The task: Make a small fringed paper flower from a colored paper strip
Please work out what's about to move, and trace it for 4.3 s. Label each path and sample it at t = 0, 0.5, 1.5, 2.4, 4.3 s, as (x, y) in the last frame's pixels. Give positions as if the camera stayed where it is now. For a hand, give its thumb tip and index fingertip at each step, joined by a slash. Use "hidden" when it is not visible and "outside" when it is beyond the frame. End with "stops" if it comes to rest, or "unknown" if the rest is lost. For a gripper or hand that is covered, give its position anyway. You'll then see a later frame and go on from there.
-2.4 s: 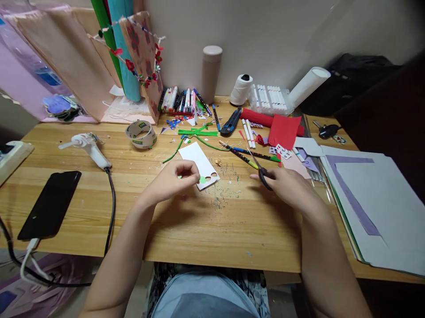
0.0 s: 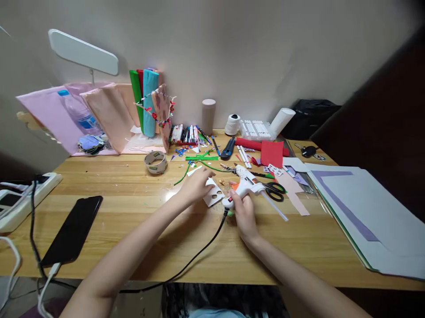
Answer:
white hot glue gun: (244, 185) (257, 176) (227, 184) (225, 184) (104, 181)
tiny paper flower piece: hidden (217, 171) (193, 173) (193, 175) (160, 176)
left hand: (213, 186)/(215, 178) (219, 175)/(218, 172) (190, 177)/(193, 170) (192, 178)/(195, 171) (160, 181)/(159, 171)
right hand: (231, 188)/(228, 189) (243, 182)/(237, 181) (226, 209)/(219, 212) (226, 210)/(221, 216) (159, 197)/(158, 197)

